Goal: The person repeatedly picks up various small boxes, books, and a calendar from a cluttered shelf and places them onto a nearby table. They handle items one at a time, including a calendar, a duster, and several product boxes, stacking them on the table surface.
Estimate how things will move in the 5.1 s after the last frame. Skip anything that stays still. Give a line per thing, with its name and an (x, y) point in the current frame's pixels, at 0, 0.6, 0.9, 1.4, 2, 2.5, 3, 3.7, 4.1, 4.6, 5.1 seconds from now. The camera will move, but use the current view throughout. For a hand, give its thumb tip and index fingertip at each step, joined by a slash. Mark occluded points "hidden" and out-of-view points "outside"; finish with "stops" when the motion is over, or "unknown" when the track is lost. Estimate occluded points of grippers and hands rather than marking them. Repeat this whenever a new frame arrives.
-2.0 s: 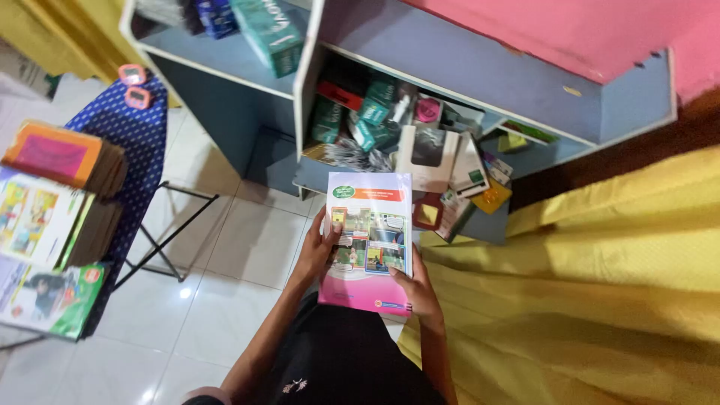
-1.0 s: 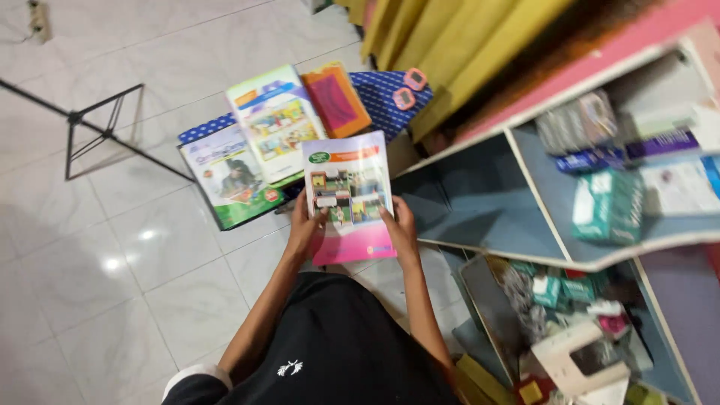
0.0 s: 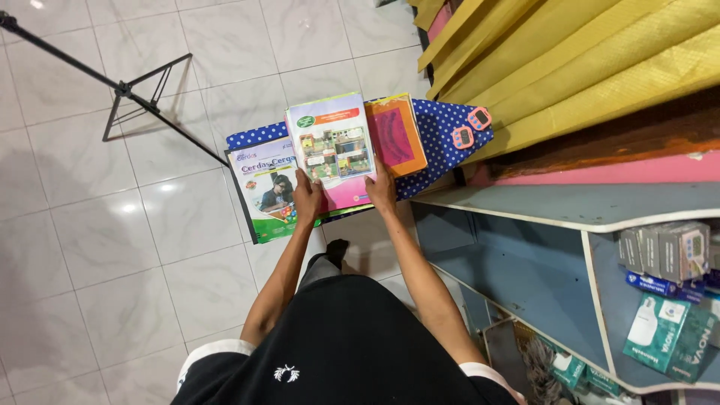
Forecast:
pink and white comic-cover book: (334, 154) (341, 176) stops
white Pixel phone box: outside outside outside outside outside outside outside outside outside (413, 396) (356, 307)
left hand: (316, 179)/(298, 165) (339, 236)/(339, 220) (383, 264)/(388, 247) (440, 341)/(455, 329) outside outside outside outside outside (405, 401)/(409, 384) (304, 301)/(318, 278)
right hand: (367, 178)/(374, 156) (394, 287)/(396, 279) (434, 328)/(434, 321) outside outside outside outside outside outside outside/(450, 390) (380, 349)/(403, 308)

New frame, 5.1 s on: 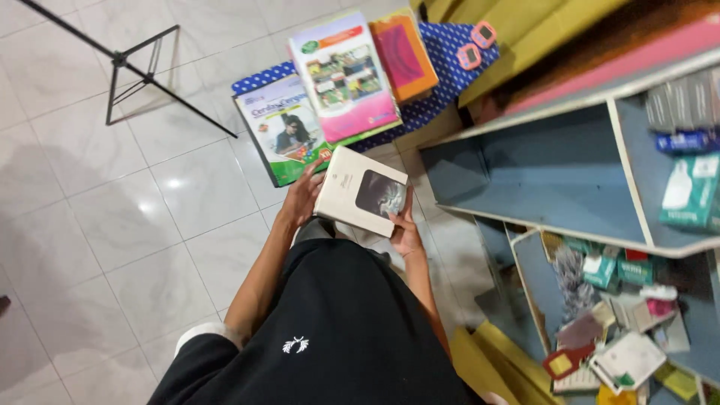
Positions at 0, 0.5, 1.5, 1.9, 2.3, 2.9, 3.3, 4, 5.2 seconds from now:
white Pixel phone box: (362, 192) (314, 179) (289, 119) (255, 130) stops
red and blue BT520 box: (636, 255) (636, 255) (636, 255) (636, 255) (636, 255) (636, 255) (636, 255) (636, 255) (603, 251)
white box with green label: (628, 362) (628, 362) (628, 362) (628, 362) (628, 362) (628, 362) (628, 362) (628, 362) (536, 288)
left hand: (310, 171)/(321, 159) (257, 167)/(268, 158) (275, 142)/(262, 134) (338, 199)/(333, 213) (415, 210)/(412, 238) (492, 352)/(487, 365) (529, 369)/(508, 376) (594, 334)/(582, 335) (605, 243)/(590, 240)
right hand: (389, 216)/(408, 185) (342, 182)/(351, 166) (308, 156)/(308, 158) (386, 204)/(386, 201) (448, 312)/(446, 305) outside outside outside (561, 321)/(575, 322)

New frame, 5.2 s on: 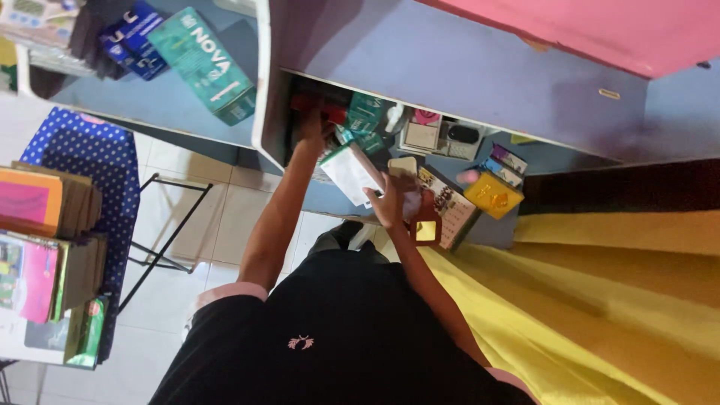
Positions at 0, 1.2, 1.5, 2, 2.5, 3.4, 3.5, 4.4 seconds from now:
red and blue BT520 box: (318, 108) (328, 152) (319, 238) (203, 305) (44, 339) outside (15, 333) (15, 333)
white box with green label: (353, 172) (370, 166) (358, 168) (351, 184) stops
left hand: (319, 98)/(321, 103) (324, 180)/(324, 182) (297, 258)/(297, 254) (153, 326)/(170, 307) (45, 353)/(32, 354) (27, 338)/(9, 343) (38, 344)/(20, 344) (228, 253)/(238, 245)
right hand: (365, 188)/(382, 172) (363, 193)/(392, 164) (378, 199)/(372, 175) (231, 270)/(227, 266) (83, 313)/(83, 303) (65, 325)/(52, 309) (80, 327)/(78, 315) (320, 251)/(321, 239)

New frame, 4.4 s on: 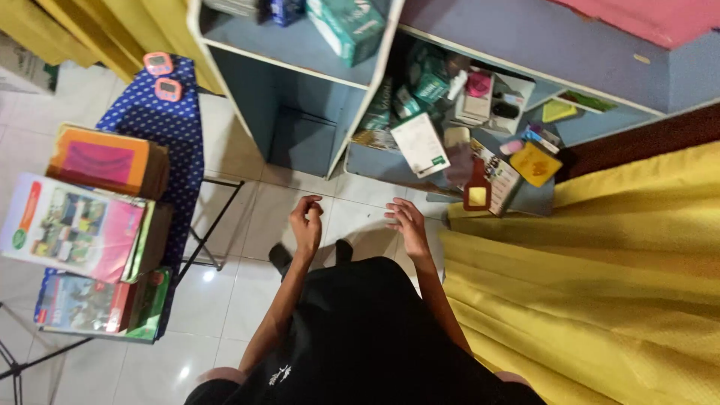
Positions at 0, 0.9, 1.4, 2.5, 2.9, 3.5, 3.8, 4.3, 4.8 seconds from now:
white box with green label: (420, 144) (453, 152) (458, 154) (355, 193) (266, 226) (104, 232) (106, 236) (86, 243) (86, 243)
left hand: (312, 206)/(319, 200) outside unknown
right hand: (396, 210)/(393, 202) (468, 153)/(476, 140) (455, 153)/(475, 132) (391, 194)/(386, 187) (290, 212)/(282, 189) (129, 234)/(137, 220) (140, 237)/(146, 225) (291, 215)/(298, 225) (455, 168)/(458, 164)

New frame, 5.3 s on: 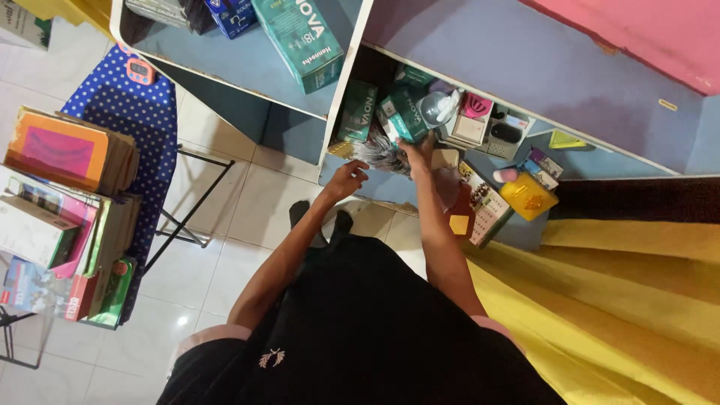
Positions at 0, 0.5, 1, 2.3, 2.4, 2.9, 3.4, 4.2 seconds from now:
teal Nova light bulb box: (402, 117) (401, 147) (278, 184) (43, 138) (37, 141) (24, 133) stops
larger teal Nova light bulb box: (358, 110) (358, 110) hidden hidden hidden hidden hidden (360, 96)
left hand: (361, 175)/(367, 167) (366, 189)/(362, 167) (267, 199)/(247, 180) (57, 155)/(38, 157) (51, 156)/(32, 158) (87, 176)/(93, 174) (257, 165)/(262, 163) (346, 161)/(348, 150)
right hand: (398, 140)/(424, 125) (409, 173)/(412, 172) (288, 201)/(290, 188) (52, 142)/(55, 133) (46, 143)/(49, 130) (174, 165)/(182, 151) (312, 171)/(317, 162) (335, 122)/(363, 99)

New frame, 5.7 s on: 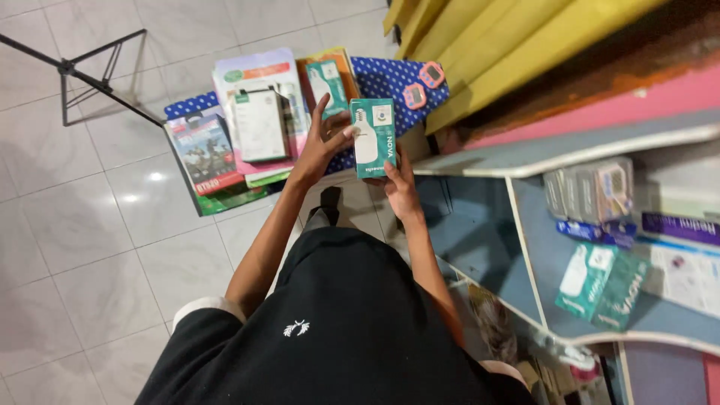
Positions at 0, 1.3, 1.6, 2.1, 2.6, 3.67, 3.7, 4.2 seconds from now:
larger teal Nova light bulb box: (374, 137) (337, 83) (336, 81) (310, 73) stops
teal Nova light bulb box: hidden hidden hidden hidden hidden (551, 377) (552, 379) (497, 362)
left hand: (351, 134)/(328, 98) (326, 81)/(308, 70) (319, 83)/(301, 76) (383, 202)/(388, 201) (517, 376)/(523, 374) (543, 385)/(547, 367) (545, 388)/(550, 368) (517, 385)/(512, 340)
right hand: (389, 165)/(388, 142) (340, 85)/(339, 82) (357, 90)/(366, 82) (414, 231)/(408, 224) (545, 360)/(548, 351) outside/(587, 400) outside/(588, 402) (530, 394)/(535, 369)

